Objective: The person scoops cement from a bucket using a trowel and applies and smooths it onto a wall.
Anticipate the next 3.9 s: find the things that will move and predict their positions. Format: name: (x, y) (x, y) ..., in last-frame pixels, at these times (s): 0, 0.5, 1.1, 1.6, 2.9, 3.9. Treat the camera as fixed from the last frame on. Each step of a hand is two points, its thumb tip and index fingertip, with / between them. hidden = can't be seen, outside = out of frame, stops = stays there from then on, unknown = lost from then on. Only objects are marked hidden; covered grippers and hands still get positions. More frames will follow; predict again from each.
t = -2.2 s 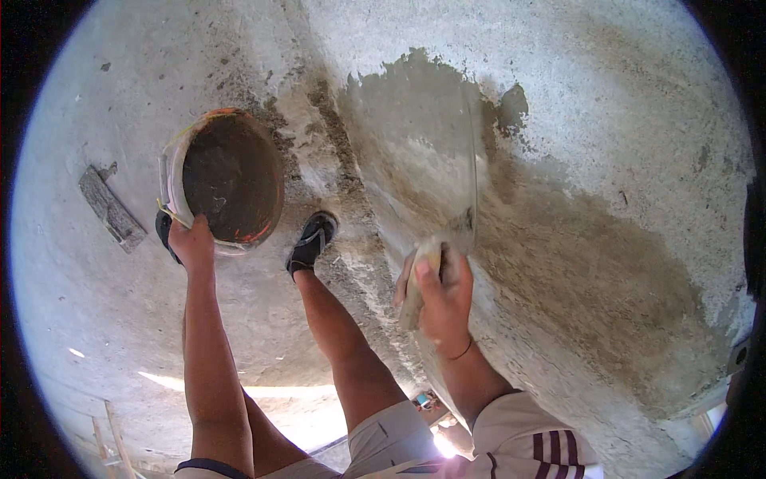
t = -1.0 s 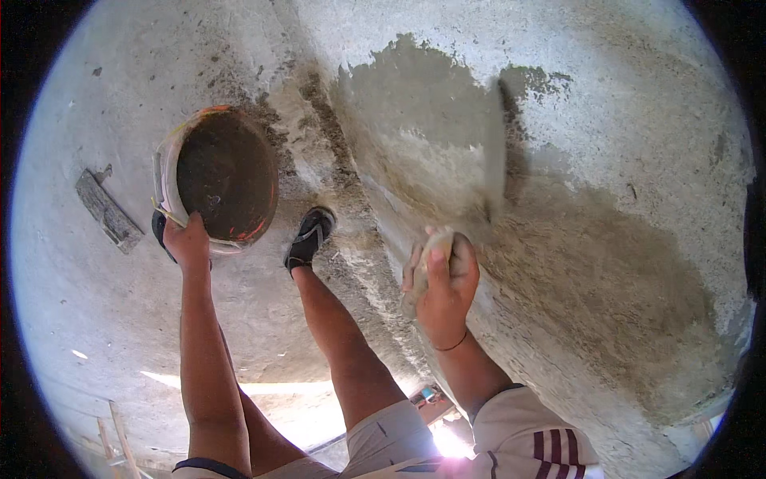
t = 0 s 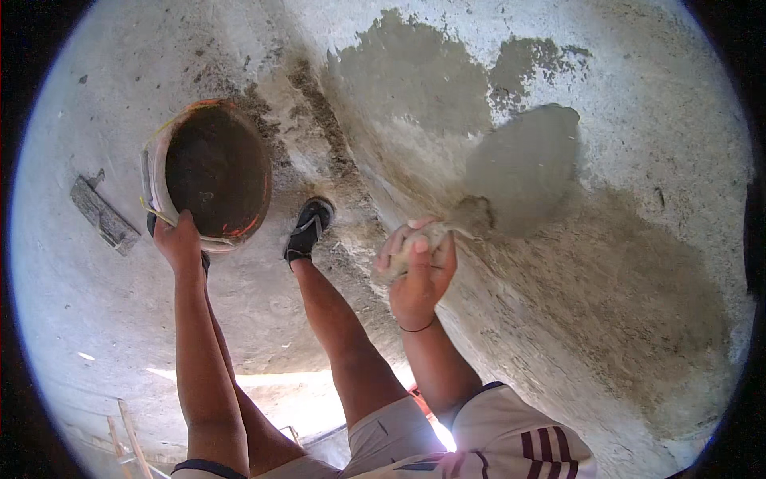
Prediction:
cement-stained plastic bucket: (207, 174) (206, 176) (209, 179) (182, 223) hidden hidden
pointed cement trowel: (503, 192) (445, 197) (495, 200) (431, 228) hidden hidden
left hand: (182, 213)/(175, 200) (182, 213)/(175, 202) (189, 219)/(182, 209) (167, 277)/(160, 262) unknown
right hand: (417, 240)/(412, 225) (354, 269)/(360, 248) (401, 274)/(401, 252) (407, 278)/(389, 266) unknown

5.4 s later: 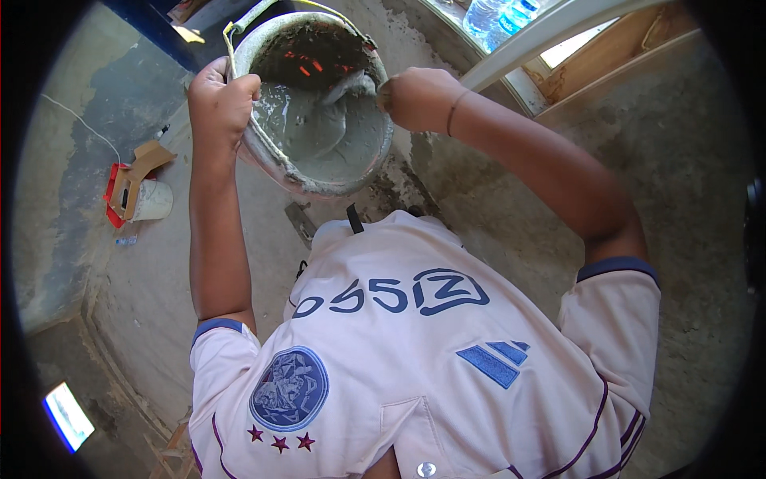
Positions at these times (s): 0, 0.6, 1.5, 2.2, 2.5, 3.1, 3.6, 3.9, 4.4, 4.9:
cement-stained plastic bucket: (314, 105) (298, 105) (303, 114) (327, 119) (325, 159) (345, 201) stops
pointed cement trowel: (354, 87) (335, 113) (312, 98) (384, 143) (378, 171) (418, 172) (429, 166) (433, 154) (423, 160) (420, 160)
left hand: (249, 84)/(254, 71) (244, 90)/(248, 85) (258, 103)/(260, 98) (292, 132)/(292, 127) (311, 171)/(311, 166) (330, 214)/(330, 213) stops
right hand: (393, 107)/(397, 105) (376, 137)/(392, 136) (353, 129)/(367, 123) (402, 177)/(408, 167) (383, 192)/(389, 187) (403, 192)/(406, 194) (411, 187)/(414, 192) (409, 178)/(413, 186) stops

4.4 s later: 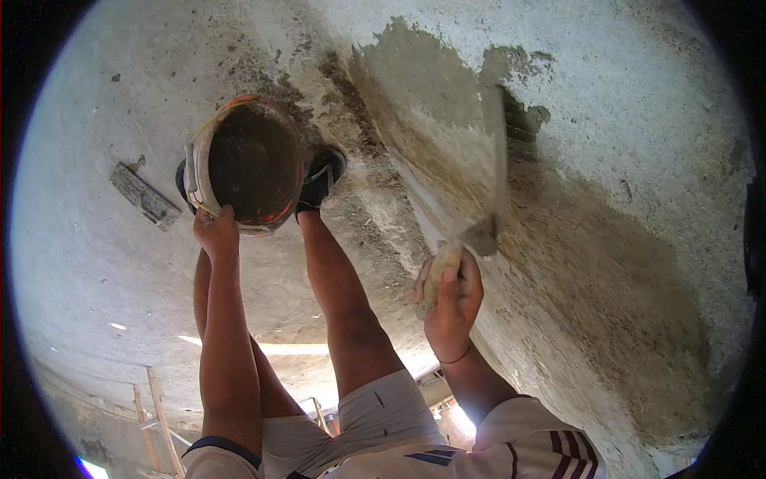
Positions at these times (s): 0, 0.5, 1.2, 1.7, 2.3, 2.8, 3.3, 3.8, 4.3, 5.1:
pointed cement trowel: (493, 198) (478, 180) (508, 210) (534, 225) (564, 240) (543, 222) (484, 207) (463, 187) (466, 167) (502, 174)
left hand: (226, 205)/(222, 202) (224, 209)/(220, 202) (222, 205)/(218, 197) (222, 202)/(217, 193) (224, 202)/(220, 192) (223, 200)/(218, 192) (223, 201)/(220, 195) (225, 200)/(221, 190) stops
right hand: (454, 269)/(440, 248) (449, 256)/(434, 245) (447, 271)/(431, 257) (462, 282)/(452, 260) (472, 290)/(471, 271) (473, 274)/(460, 261) (439, 263)/(430, 252) (427, 247)/(423, 245) (426, 235)/(426, 236) (446, 241)/(443, 236)

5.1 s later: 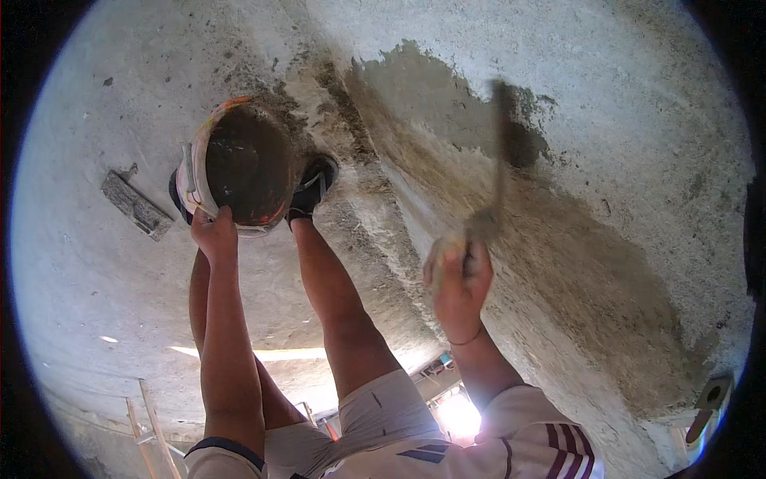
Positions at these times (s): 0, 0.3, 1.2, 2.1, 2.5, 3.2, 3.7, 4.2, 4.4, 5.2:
pointed cement trowel: (496, 186) (544, 212) (483, 168) (508, 170) (479, 157) (532, 188) (537, 183) (518, 202) (486, 167) (515, 215)
right hand: (449, 245)/(444, 240) (477, 273)/(469, 250) (439, 245)/(419, 233) (460, 237)/(441, 230) (446, 228)/(431, 229) (455, 236)/(440, 233) (458, 233)/(441, 227) (459, 244)/(445, 241) (446, 231)/(436, 227) (453, 254)/(440, 250)

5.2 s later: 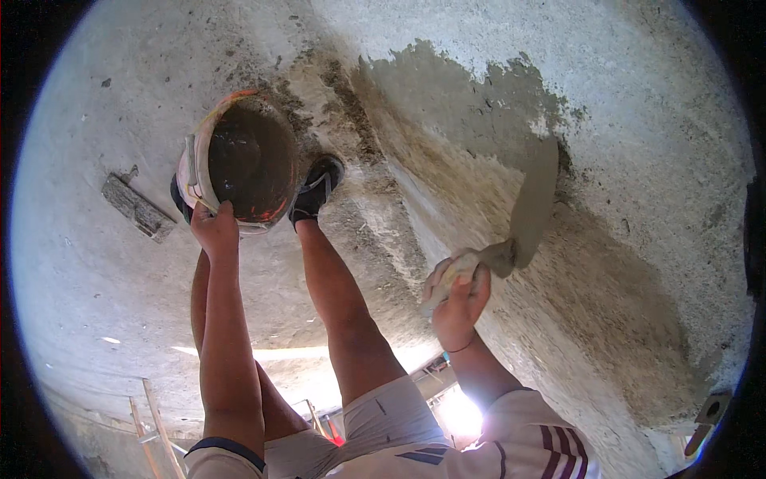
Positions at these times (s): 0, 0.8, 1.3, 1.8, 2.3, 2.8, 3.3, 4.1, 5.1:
pointed cement trowel: (528, 225) (601, 256) (515, 169) (505, 202) (522, 178) (510, 182) (517, 195) (504, 201) (524, 184)
right hand: (464, 265)/(450, 260) (512, 290)/(497, 274) (489, 240)/(468, 238) (468, 268)/(458, 267) (488, 256)/(471, 256) (469, 256)/(456, 250) (496, 272)/(466, 273) (467, 262)/(459, 256) (482, 246)/(466, 248)

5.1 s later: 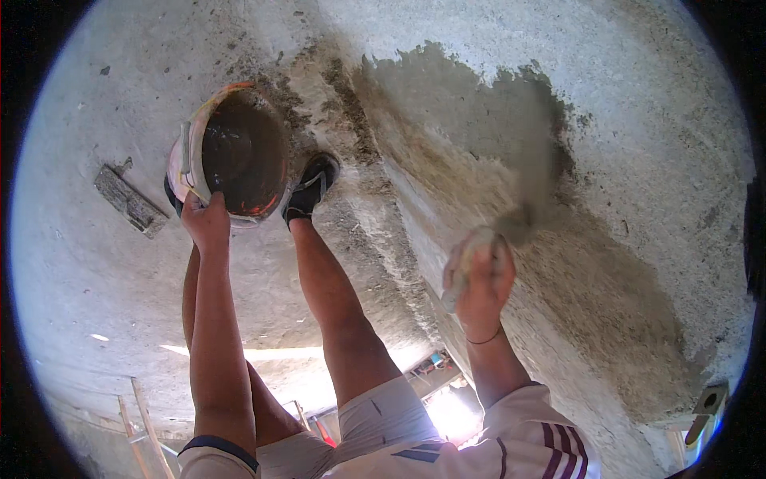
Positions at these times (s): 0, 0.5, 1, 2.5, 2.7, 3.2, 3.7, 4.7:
pointed cement trowel: (530, 186) (447, 154) (449, 168) (407, 157) (453, 159) (432, 144) (403, 150) (266, 171)
right hand: (488, 246)/(470, 247) (421, 210)/(420, 215) (438, 231)/(431, 237) (401, 220)/(407, 218) (425, 217)/(425, 220) (409, 197)/(411, 205) (396, 203)/(402, 205) (293, 208)/(298, 199)

